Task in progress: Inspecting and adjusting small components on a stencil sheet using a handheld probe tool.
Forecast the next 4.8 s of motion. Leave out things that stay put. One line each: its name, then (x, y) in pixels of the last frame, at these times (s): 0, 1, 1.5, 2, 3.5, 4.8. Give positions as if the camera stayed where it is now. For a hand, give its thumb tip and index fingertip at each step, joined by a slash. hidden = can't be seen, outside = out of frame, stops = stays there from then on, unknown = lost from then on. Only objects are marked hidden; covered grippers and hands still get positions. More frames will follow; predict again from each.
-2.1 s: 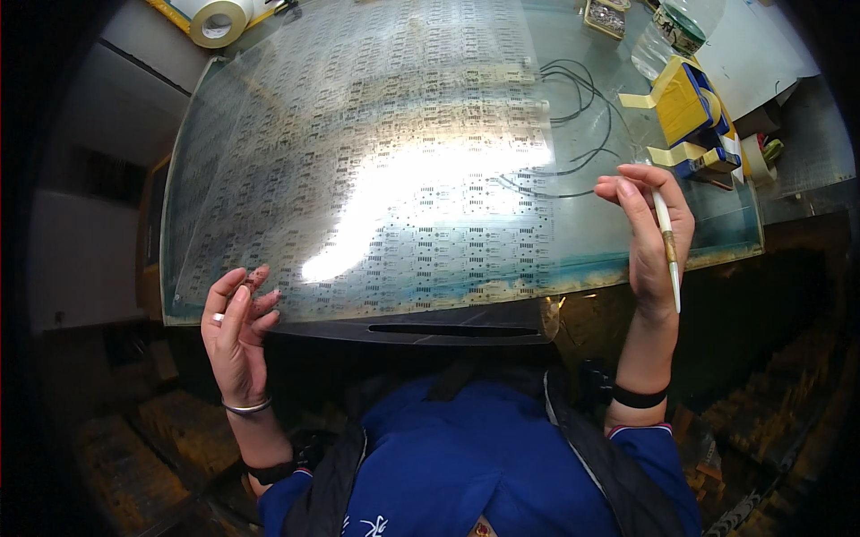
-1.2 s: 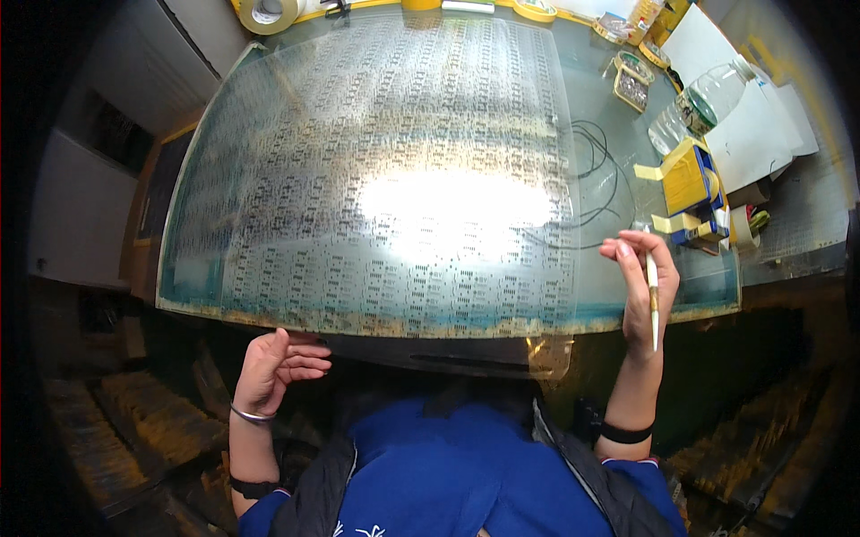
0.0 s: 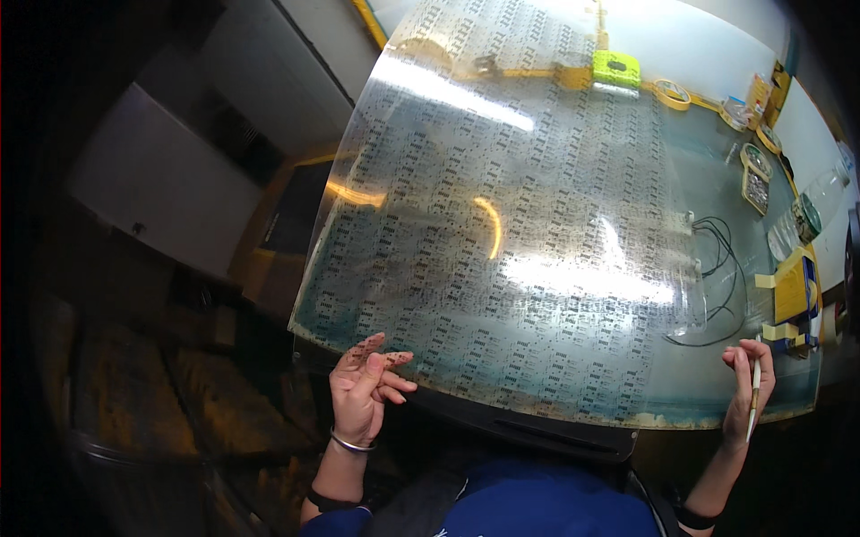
white probe tool with brass band: (754, 395) (750, 395) (752, 396) (575, 463) (750, 368) (729, 381)
transparent printed stencil sheet: (504, 222) (530, 203) (532, 219) (532, 215) (537, 188) (537, 188)
clear plastic cover film: (490, 215) (520, 192) (536, 222) (516, 233) (284, 263) hidden
left hand: (372, 354)/(380, 333) (356, 349)/(360, 327) (394, 340)/(391, 313) (411, 344)/(404, 313) (248, 359)/(253, 347) (293, 287)/(281, 272)
right hand: (743, 350)/(741, 343) (741, 349)/(739, 343) (742, 348)/(741, 341) (549, 439)/(545, 393) (749, 339)/(739, 321) (723, 335)/(723, 329)

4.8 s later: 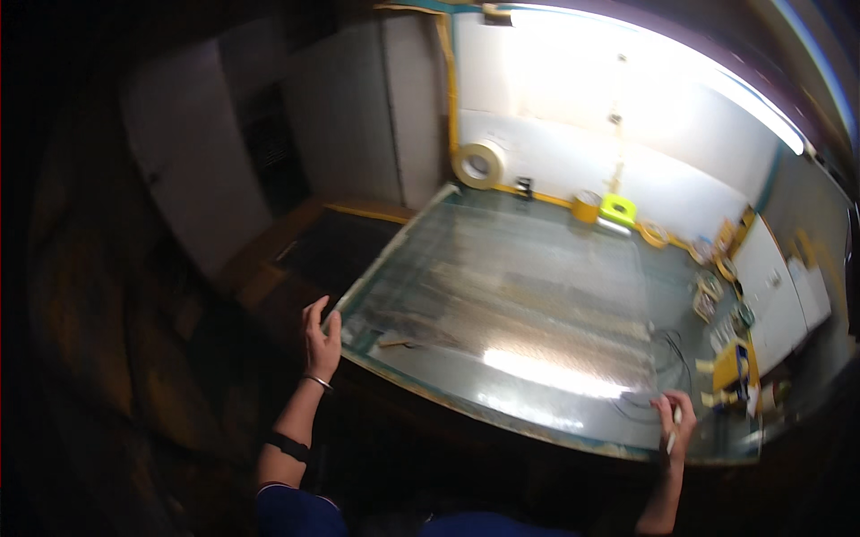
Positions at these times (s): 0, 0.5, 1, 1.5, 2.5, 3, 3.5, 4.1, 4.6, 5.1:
white probe tool with brass band: (673, 430) (657, 434) (665, 435) (672, 429) (648, 456) (640, 471) (645, 482) (681, 427) (686, 427) (689, 426)
transparent printed stencil sheet: (531, 302) (531, 302) (531, 302) (531, 302) (531, 302) (531, 302) (531, 302) (519, 303) (512, 336) (514, 336)
left hand: (331, 317)/(324, 301) (418, 338)/(399, 312) (416, 332)/(399, 319) (416, 336)/(407, 314) (566, 457)/(572, 446) (572, 466)/(570, 459) (571, 474)/(566, 468) (506, 391)/(511, 352) (471, 414)/(465, 386) (589, 455)/(597, 410)
right hand: (665, 397)/(665, 394) (647, 406)/(649, 391) (647, 411)/(647, 395) (661, 400)/(654, 393) (598, 454)/(591, 452) (594, 471)/(590, 468) (602, 483)/(591, 479) (679, 391)/(665, 390) stops

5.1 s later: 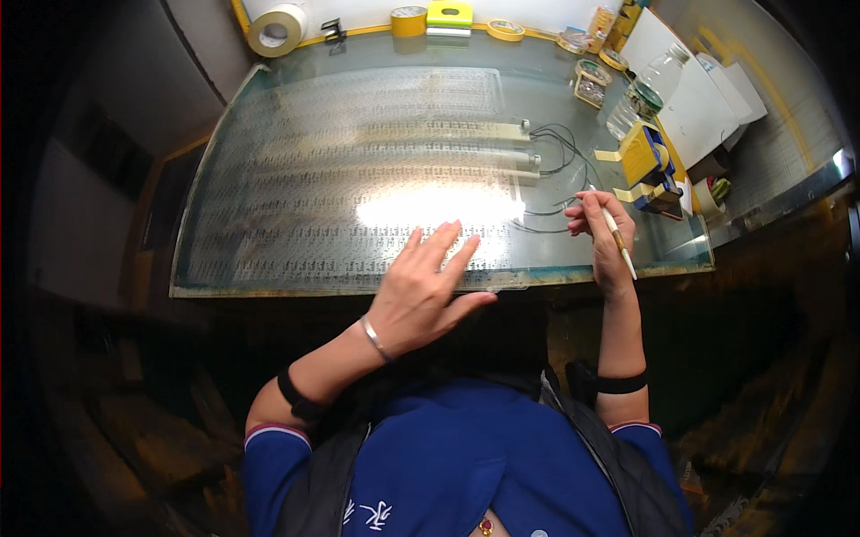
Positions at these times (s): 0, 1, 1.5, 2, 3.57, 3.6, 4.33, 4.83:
white probe tool with brass band: (617, 238) (556, 274) (594, 216) (615, 297) (534, 252) stops
transparent printed stencil sheet: (376, 181) (365, 172) (362, 181) (366, 153) (387, 189) stops
left hand: (487, 299)/(474, 238) (488, 284)/(490, 262) (394, 302)/(385, 262) (420, 317)/(418, 293) (400, 331)/(384, 276) stops
right hand: (589, 195)/(576, 197) (514, 246)/(505, 240) (531, 163)/(529, 158) (572, 248)/(566, 243) (477, 250)/(477, 246) stops

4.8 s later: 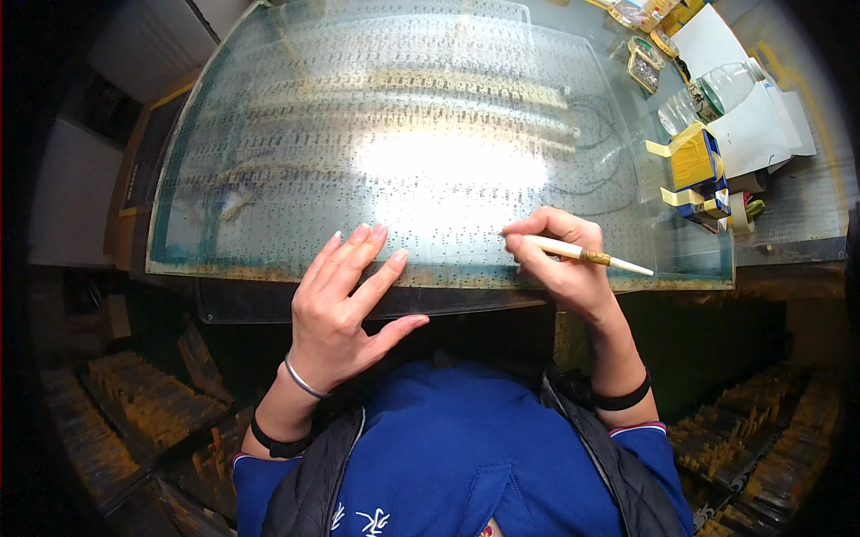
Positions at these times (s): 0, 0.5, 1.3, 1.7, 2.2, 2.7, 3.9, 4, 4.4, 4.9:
white probe tool with brass band: (578, 252) (580, 253) (566, 253) (568, 257) stops
right hand: (513, 239)/(508, 231) (511, 241)/(510, 237) (504, 248)/(498, 245) (501, 258)/(497, 252) stops

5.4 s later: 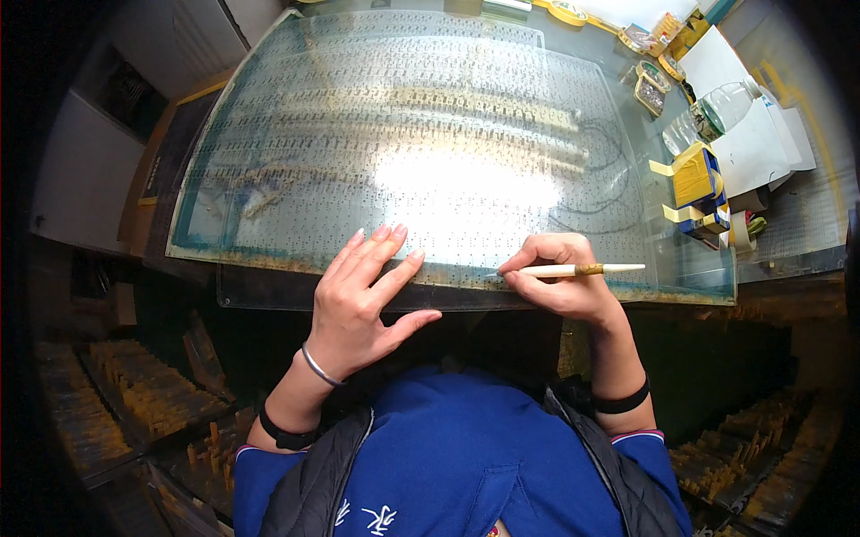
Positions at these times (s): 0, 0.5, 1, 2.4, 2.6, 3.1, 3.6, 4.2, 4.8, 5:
white probe tool with brass band: (570, 270) (621, 215) (542, 343) (559, 268) (554, 272) (550, 261) (566, 251) (637, 273) (606, 248) (560, 304)
transparent printed stencil sheet: (430, 165) (428, 155) (427, 152) (423, 153) (423, 153) (423, 153) (418, 150) (424, 180) (437, 167) (432, 160)
left hand: (429, 315)/(420, 253) (411, 261)/(399, 193) (412, 246)/(414, 200) unknown
right hand: (511, 267)/(507, 261) (577, 164)/(561, 157) (491, 358)/(460, 358) (494, 261)/(491, 258) (493, 259)/(490, 256) (490, 253)/(488, 251) (519, 207)/(518, 185) (616, 216)/(594, 211) (572, 202)/(563, 191) (519, 269)/(507, 260)

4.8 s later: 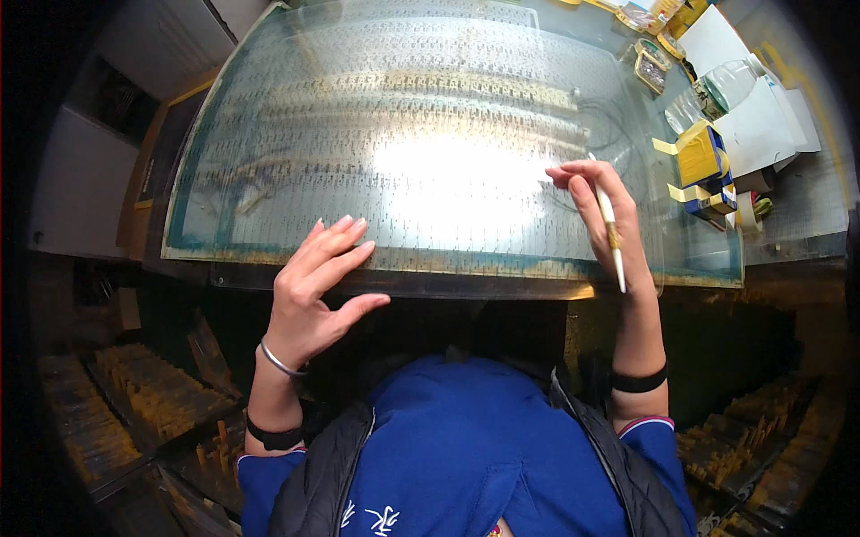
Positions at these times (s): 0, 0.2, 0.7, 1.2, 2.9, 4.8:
white probe tool with brass band: (610, 228) (564, 288) (596, 244) (583, 252) (580, 247) (541, 296)
right hand: (572, 181)/(563, 170) (520, 253)/(507, 243) (535, 223)/(520, 219) (521, 236)/(519, 232) (519, 241)/(515, 239) (509, 268)/(504, 239)

